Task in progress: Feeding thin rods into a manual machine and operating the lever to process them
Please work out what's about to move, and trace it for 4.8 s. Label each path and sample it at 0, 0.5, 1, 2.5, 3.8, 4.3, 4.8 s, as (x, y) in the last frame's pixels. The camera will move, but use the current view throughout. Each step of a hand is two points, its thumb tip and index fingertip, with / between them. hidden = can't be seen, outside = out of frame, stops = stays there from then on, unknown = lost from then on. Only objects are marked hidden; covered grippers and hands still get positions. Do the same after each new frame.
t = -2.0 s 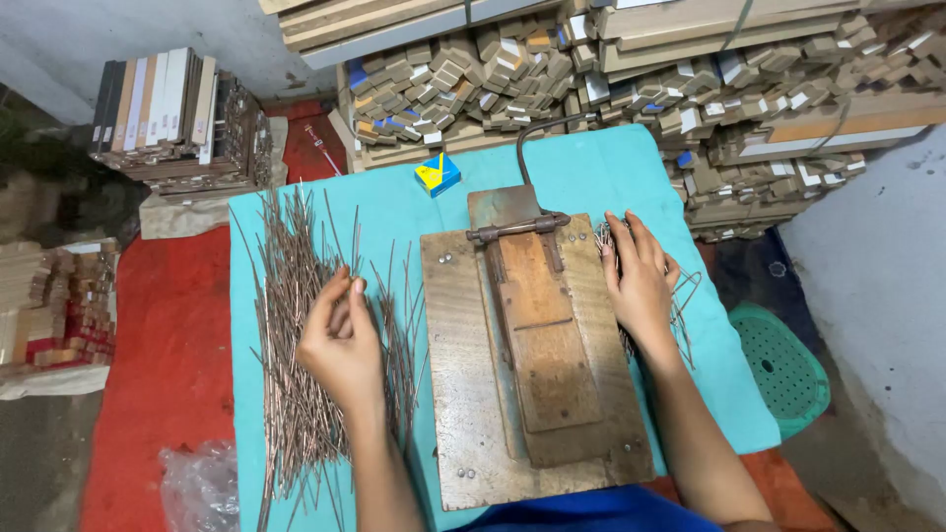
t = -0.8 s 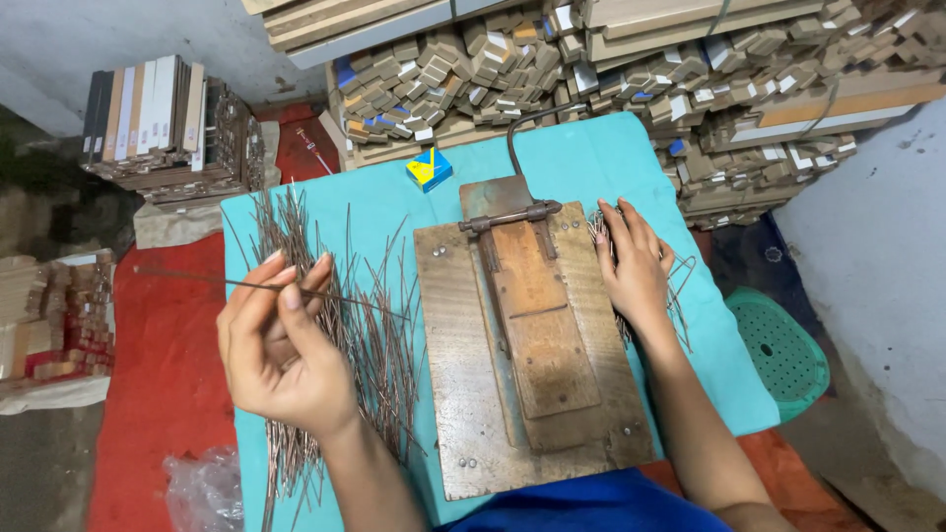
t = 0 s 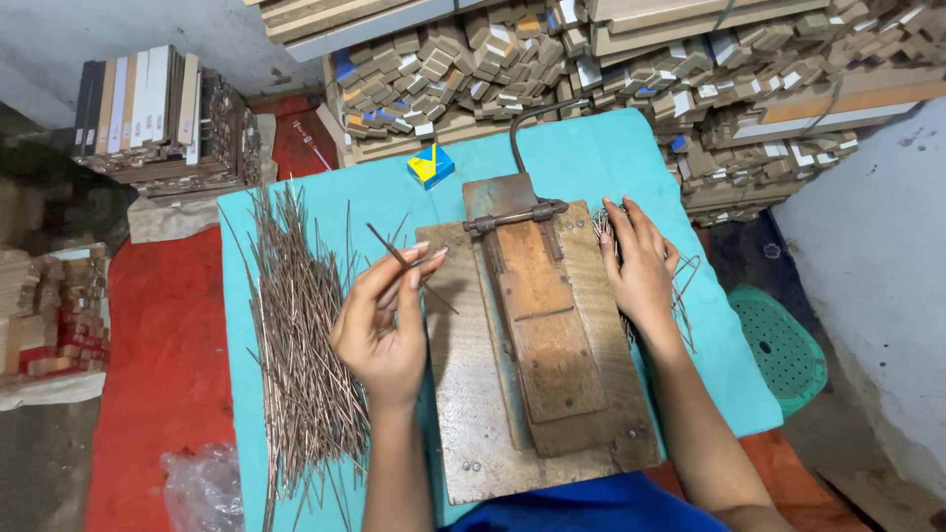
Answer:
pair of thin copper rods: (411, 267) (427, 264) (369, 208) (487, 160) (504, 190) (506, 203) (508, 204)
left hand: (408, 272)/(409, 256) (428, 280)/(430, 265) (388, 223)/(380, 202) (482, 130)/(484, 122) (514, 198)/(513, 186) (506, 195)/(504, 172) (519, 309)/(534, 247)
right hand: (604, 238)/(606, 203) (605, 239)/(606, 204) (607, 239)/(612, 198) (598, 205)/(583, 191) (546, 318)/(513, 281) (545, 343)/(514, 288) (555, 359)/(526, 292)

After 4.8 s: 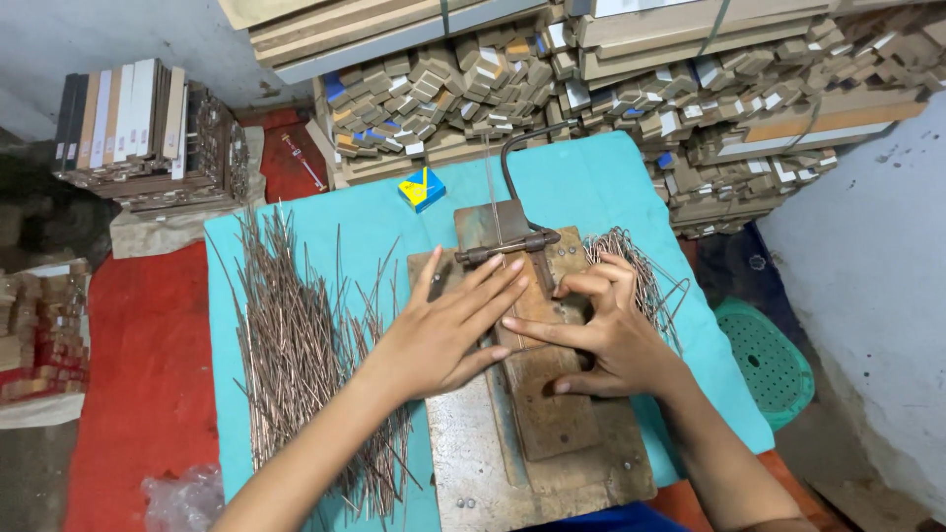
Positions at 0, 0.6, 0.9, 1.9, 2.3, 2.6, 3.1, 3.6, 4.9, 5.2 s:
bent metal lever handle: (504, 155) (503, 153) (500, 55) (664, 484) (666, 482) (620, 136) (495, 124) (501, 160) stops
pair of thin copper rods: (500, 241) (490, 239) (492, 238) (517, 321) (517, 324) (523, 316) (521, 313) (523, 318) (616, 282) hidden
left hand: (512, 349)/(526, 285) (520, 374)/(524, 283) (522, 377)/(525, 277) (509, 402)/(515, 312) (511, 395)/(513, 317) (514, 388)/(512, 312) (510, 386)/(515, 312) (509, 387)/(512, 315) (388, 381)/(359, 365) (389, 374)/(366, 373)
right hand: (549, 398)/(519, 328) (501, 157)/(514, 189) (488, 55)/(495, 78) (640, 463)/(652, 444) (642, 470)/(643, 436) (605, 176)/(643, 123) (482, 137)/(504, 122) (501, 280)/(522, 281) (612, 268)/(627, 270) (623, 273)/(640, 262)

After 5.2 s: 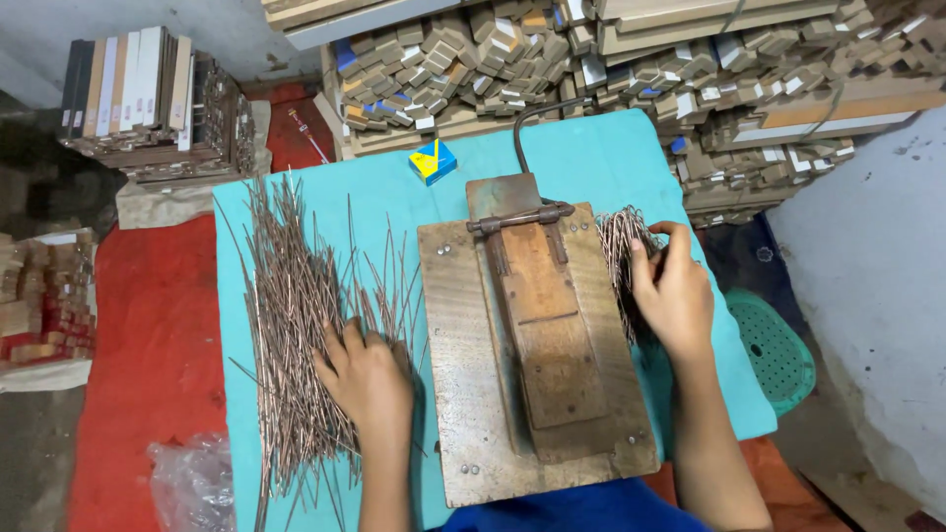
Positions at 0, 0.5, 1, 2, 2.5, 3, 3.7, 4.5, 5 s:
pair of thin copper rods: hidden hidden (348, 258) (478, 178) (595, 146) (585, 103) (548, 146) (534, 122) (529, 88)
single thin copper rod: hidden hidden (351, 266) (474, 214) (419, 205) (461, 321) hidden hidden hidden
left hand: (396, 342)/(373, 340) (383, 343)/(380, 342) (361, 320)/(360, 311) (468, 259)/(466, 252) (431, 311)/(427, 314) (454, 384)/(452, 386) (514, 302)/(517, 293) (507, 268)/(495, 240) (505, 281)/(505, 246)
right hand: (636, 246)/(654, 236) (641, 250)/(654, 235) (641, 251)/(652, 228) (467, 233)/(470, 238) (582, 141)/(591, 167) (556, 139)/(565, 164) (540, 121)/(533, 130) (521, 108)/(528, 126) (519, 72)/(527, 92)

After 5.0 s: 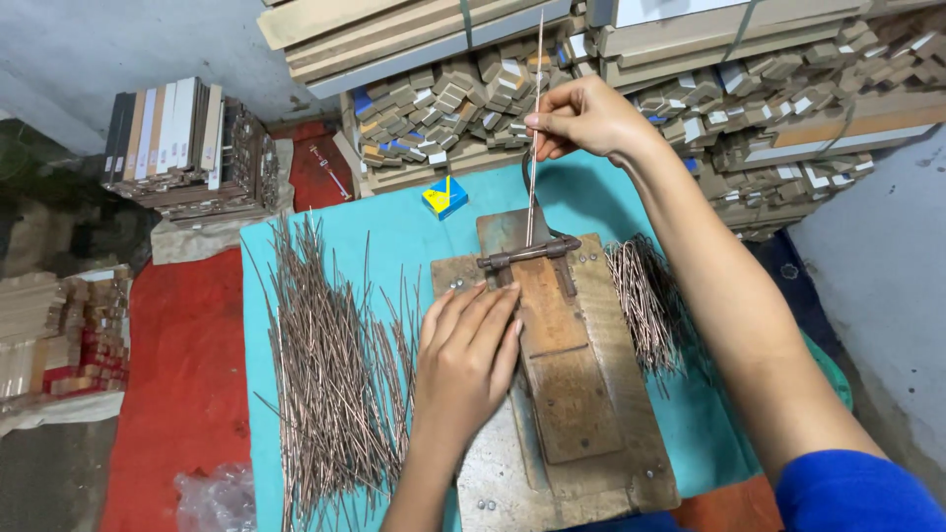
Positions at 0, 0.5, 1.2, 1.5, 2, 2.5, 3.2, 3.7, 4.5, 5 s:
bent metal lever handle: (525, 163) (525, 163) (525, 163) (527, 166) (522, 91) (607, 60) (684, 446) (711, 278) (524, 165) (527, 164)
pair of thin copper rods: (535, 133) (527, 164) (522, 247) (527, 252) (526, 245) (539, 303) (548, 332) (549, 326) (549, 322) (535, 273)
left hand: (518, 323)/(516, 289) (523, 336)/(527, 287) (540, 362)/(547, 304) (555, 369)/(551, 301) (549, 364)/(552, 302) (546, 359)/(550, 299) (550, 373)/(547, 303) (559, 364)/(545, 299) (544, 354)/(542, 305) (453, 387)/(447, 345)
right hand: (526, 119)/(533, 137) (518, 150)/(525, 164) (514, 236)/(511, 244) (532, 174)/(533, 193) (511, 120)/(520, 144) (573, 101)/(600, 55) (629, 391)/(651, 390) (623, 252)/(649, 209) (530, 167)/(540, 170) (529, 244)/(551, 263)

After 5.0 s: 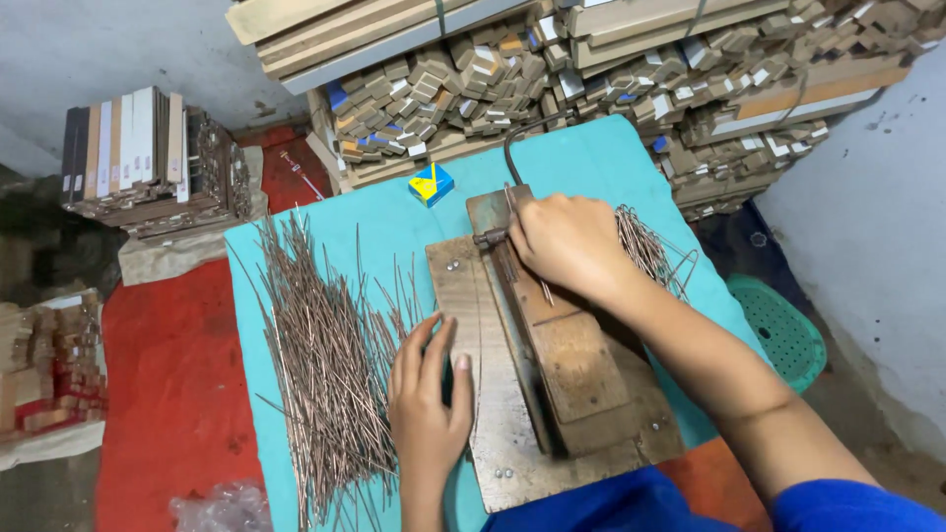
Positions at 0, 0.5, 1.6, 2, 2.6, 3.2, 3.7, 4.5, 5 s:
pair of thin copper rods: (528, 247) (653, 135) (650, 278) hidden hidden hidden hidden hidden hidden
pair of thin copper rods: hidden hidden hidden hidden (394, 286) (516, 232) (581, 175) (586, 192) (583, 168)
pair of thin copper rods: hidden hidden hidden hidden (392, 286) (502, 264) (464, 295) (474, 332) (514, 401)
left hand: (460, 360)/(451, 321) (477, 365)/(440, 334) (418, 385)/(415, 375) (400, 383)/(398, 370) (426, 360)/(429, 348) (514, 341)/(517, 319) (481, 369)/(487, 360) (492, 379)/(468, 342) (521, 333)/(506, 290)
right hand: (520, 219)/(542, 236) (658, 139)/(655, 176) (645, 278)/(649, 280) (652, 264)/(652, 268) (605, 270)/(595, 276) (526, 267)/(532, 264) (593, 151)/(599, 151) (572, 235)/(578, 222) (563, 227)/(559, 220)

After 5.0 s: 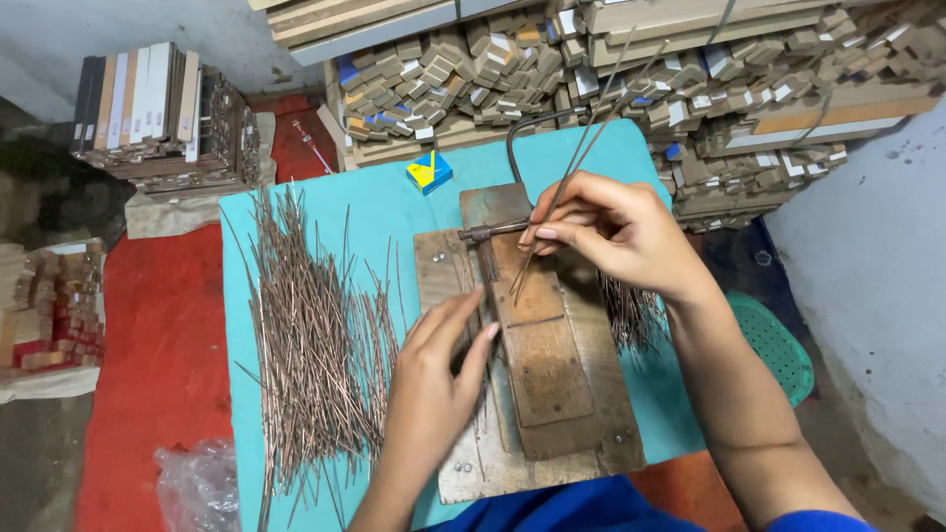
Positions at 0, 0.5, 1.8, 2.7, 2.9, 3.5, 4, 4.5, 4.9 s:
bent metal lever handle: (510, 140) (510, 140) (510, 140) (509, 137) (508, 131) (633, 79) (648, 436) (668, 322) (525, 25)
pair of thin copper rods: (569, 174) (531, 158) (492, 151) (503, 208) (504, 210) (519, 273) (521, 299) stops
left hand: (493, 332)/(483, 288) (515, 266)/(518, 253) (490, 268)/(500, 242) (523, 329)/(535, 277) (525, 330)/(534, 274) (527, 345)/(527, 273) (507, 351)/(521, 278) (505, 337)/(520, 280) (507, 334)/(522, 277)
right hand: (544, 231)/(540, 224) (521, 193)/(515, 180) (493, 172)/(490, 166) (515, 147)/(535, 173) (497, 122)/(503, 153) (609, 113)/(622, 87) (607, 418)/(618, 407) (596, 303)/(627, 304) (508, 45)/outside

